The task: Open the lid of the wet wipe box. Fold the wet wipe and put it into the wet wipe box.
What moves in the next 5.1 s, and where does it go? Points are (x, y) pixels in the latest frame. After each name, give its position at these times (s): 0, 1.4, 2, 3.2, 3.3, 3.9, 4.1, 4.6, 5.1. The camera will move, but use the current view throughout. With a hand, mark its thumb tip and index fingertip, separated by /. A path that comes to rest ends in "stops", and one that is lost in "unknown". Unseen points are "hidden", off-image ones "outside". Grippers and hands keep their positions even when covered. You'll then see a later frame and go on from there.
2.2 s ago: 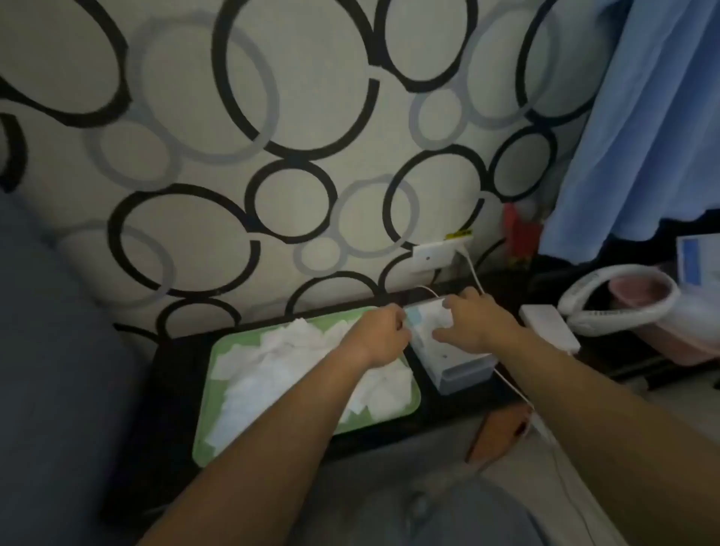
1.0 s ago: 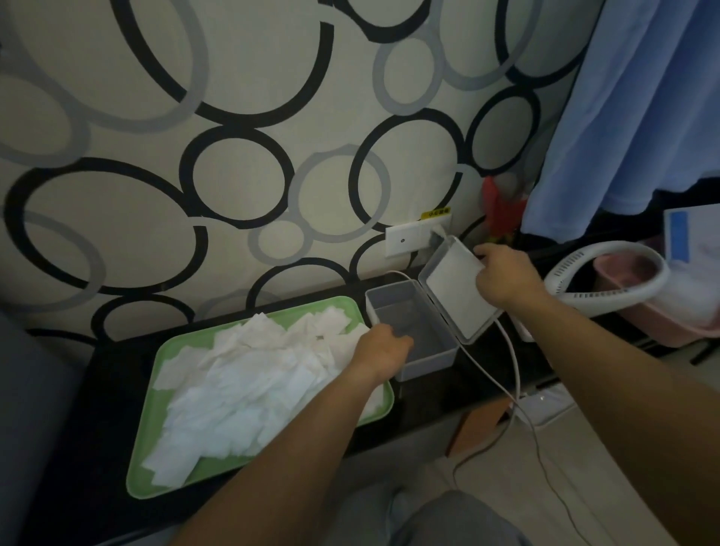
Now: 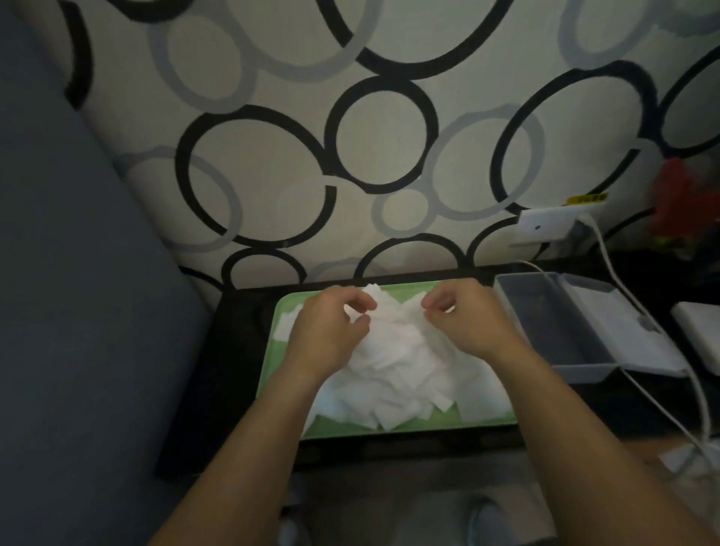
small stack of white wipes: hidden (353, 310) (315, 311) (292, 316) (295, 317) (331, 320) (351, 316) (358, 318) (317, 313)
left hand: (368, 317)/(375, 307) (362, 317)/(348, 279) (315, 303)/(314, 292) (289, 311)/(291, 303) (292, 310)/(293, 303) (330, 313)/(329, 305) (347, 311)/(347, 302) (337, 296)/(357, 298) (313, 308)/(314, 301)
right hand: (430, 310)/(424, 307) (362, 311)/(351, 311) (376, 349)/(374, 339) (358, 353)/(360, 340) (362, 376)/(364, 349) (383, 289)/(378, 289) (369, 295)/(365, 291) (365, 296)/(367, 295) (358, 392)/(357, 351)

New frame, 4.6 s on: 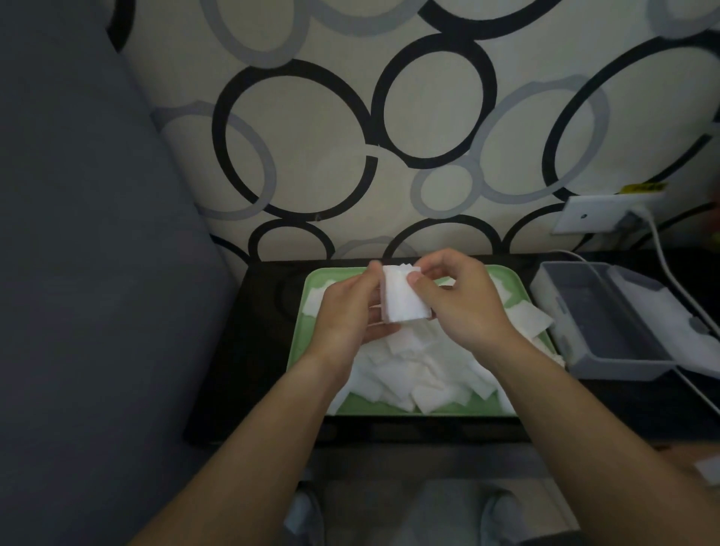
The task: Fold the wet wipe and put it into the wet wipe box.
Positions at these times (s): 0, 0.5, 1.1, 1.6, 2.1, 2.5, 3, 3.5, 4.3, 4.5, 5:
small stack of white wipes: (405, 293) (359, 286) (387, 291) (437, 289) (507, 291) (632, 267) (605, 281) (612, 280) stops
small stack of white wipes: hidden hidden hidden hidden hidden hidden hidden hidden hidden (525, 272) (473, 276)
left hand: (382, 269)/(403, 273) (353, 281)/(355, 273) (379, 284)/(375, 277) (414, 278)/(431, 274) (496, 292)/(490, 275) (570, 303)/(573, 294) (592, 326)/(582, 314) (547, 283)/(553, 283) (463, 274)/(469, 271) (489, 280)/(479, 262) (470, 271)/(474, 273)
right hand: (411, 271)/(413, 271) (397, 371)/(396, 329) (437, 270)/(432, 270) (452, 270)/(448, 271) (493, 292)/(487, 249) (615, 262)/(613, 256) (601, 276)/(588, 265) (597, 252)/(579, 252) (531, 304)/(524, 297) (527, 273)/(523, 267) (524, 330)/(505, 308)

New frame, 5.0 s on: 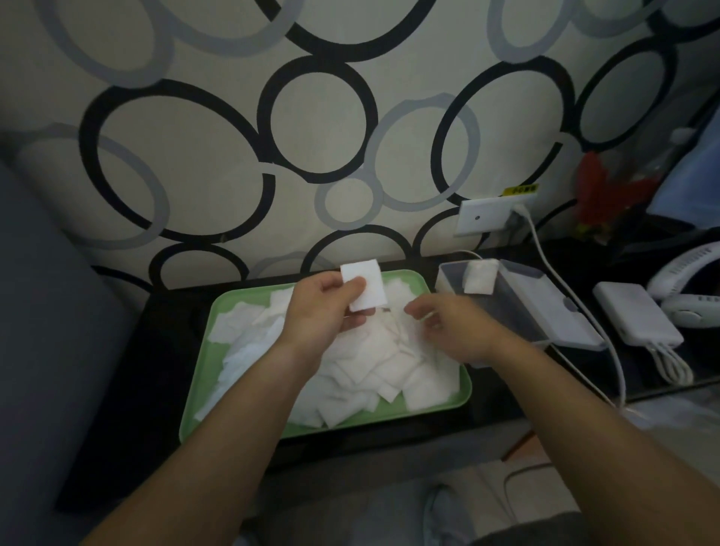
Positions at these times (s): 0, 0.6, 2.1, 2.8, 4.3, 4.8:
small stack of white wipes: (363, 285) (371, 297) (352, 285) (379, 307) (257, 321) (290, 311)
left hand: (360, 280)/(365, 281) (369, 292)/(373, 290) (346, 281)/(347, 272) (375, 297)/(378, 291) (253, 316)/(253, 302) (292, 310)/(286, 301)
right hand: (422, 329)/(405, 310) (409, 299)/(398, 290) (413, 330)/(408, 324) (393, 291)/(387, 282) (335, 316)/(339, 321) (313, 293)/(310, 290)

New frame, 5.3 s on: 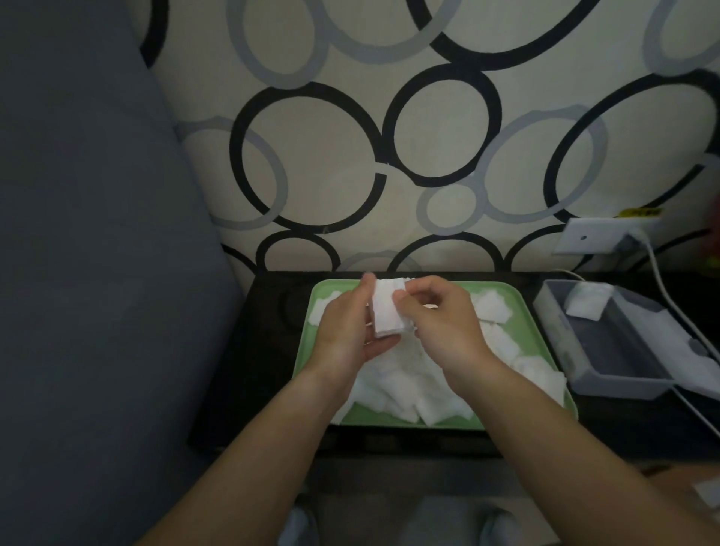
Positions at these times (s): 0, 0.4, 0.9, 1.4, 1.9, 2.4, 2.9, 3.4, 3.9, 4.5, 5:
small stack of white wipes: (389, 306) (334, 300) (341, 301) (349, 303) (421, 319) (448, 324) (553, 305) (605, 313) (600, 309) stops
left hand: (376, 281)/(392, 286) (333, 299)/(331, 289) (339, 299)/(337, 287) (348, 300)/(348, 290) (420, 315)/(418, 299) (431, 306)/(451, 304) (529, 314)/(519, 295) (600, 348)/(596, 333) (598, 352)/(594, 341) (423, 272)/(430, 271) (383, 268)/(387, 264)
right hand: (399, 291)/(399, 289) (386, 356)/(389, 339) (391, 351)/(396, 336) (430, 298)/(425, 306) (431, 307)/(424, 282) (445, 312)/(451, 287) (561, 306)/(549, 288) (607, 309)/(594, 293) (615, 301)/(599, 296) (462, 269)/(455, 276) (423, 297)/(423, 284)

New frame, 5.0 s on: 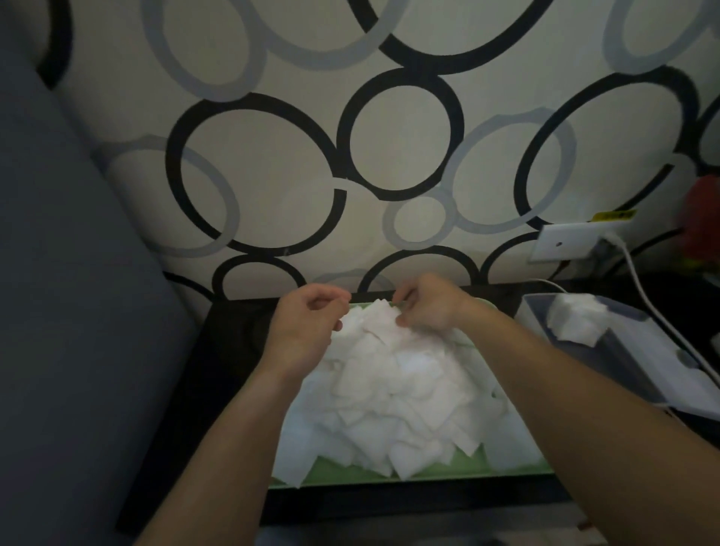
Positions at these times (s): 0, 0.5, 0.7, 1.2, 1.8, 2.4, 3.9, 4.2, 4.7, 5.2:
small stack of white wipes: (385, 322) (383, 321) (389, 312) (373, 323) (288, 355) (280, 351) (360, 359) (362, 356) (352, 361) (312, 344)
left hand: (343, 298)/(347, 292) (345, 306)/(351, 303) (347, 307)/(350, 303) (371, 323)/(369, 309) (282, 357)/(289, 343) (275, 351)/(281, 334) (342, 352)/(360, 338) (341, 355)/(363, 341) (351, 361)/(360, 348) (309, 340)/(314, 329)
right hand: (394, 321)/(393, 307) (392, 325)/(396, 312) (397, 306)/(396, 306) (392, 308)/(384, 306) (372, 393)/(364, 375) (366, 389)/(364, 384) (371, 341)/(347, 342) (369, 336)/(360, 328) (364, 347)/(362, 319) (329, 344)/(332, 339)

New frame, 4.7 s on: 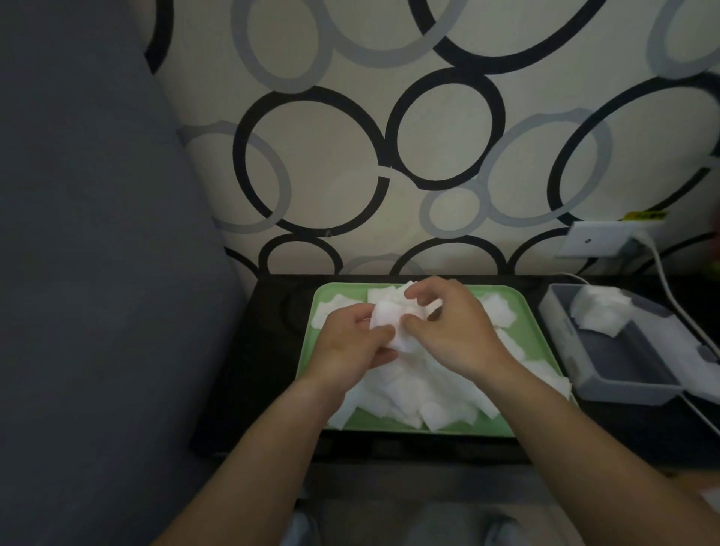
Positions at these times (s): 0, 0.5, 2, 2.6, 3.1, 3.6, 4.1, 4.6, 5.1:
small stack of white wipes: (394, 325) (359, 309) (395, 337) (407, 347) (385, 321) (407, 322) (404, 319) (414, 312) (428, 311)
left hand: (393, 325)/(403, 313) (358, 305)/(361, 296) (394, 323)/(402, 322) (394, 328)/(414, 336) (380, 325)/(383, 305) (400, 325)/(408, 309) (398, 323)/(405, 306) (418, 317)/(413, 299) (426, 316)/(427, 302)
right hand: (405, 314)/(404, 291) (375, 308)/(377, 305) (399, 327)/(399, 287) (405, 352)/(404, 299) (462, 308)/(456, 306) (461, 347)/(454, 328) (454, 328)/(448, 324) (456, 297)/(448, 295) (457, 299)/(452, 297)

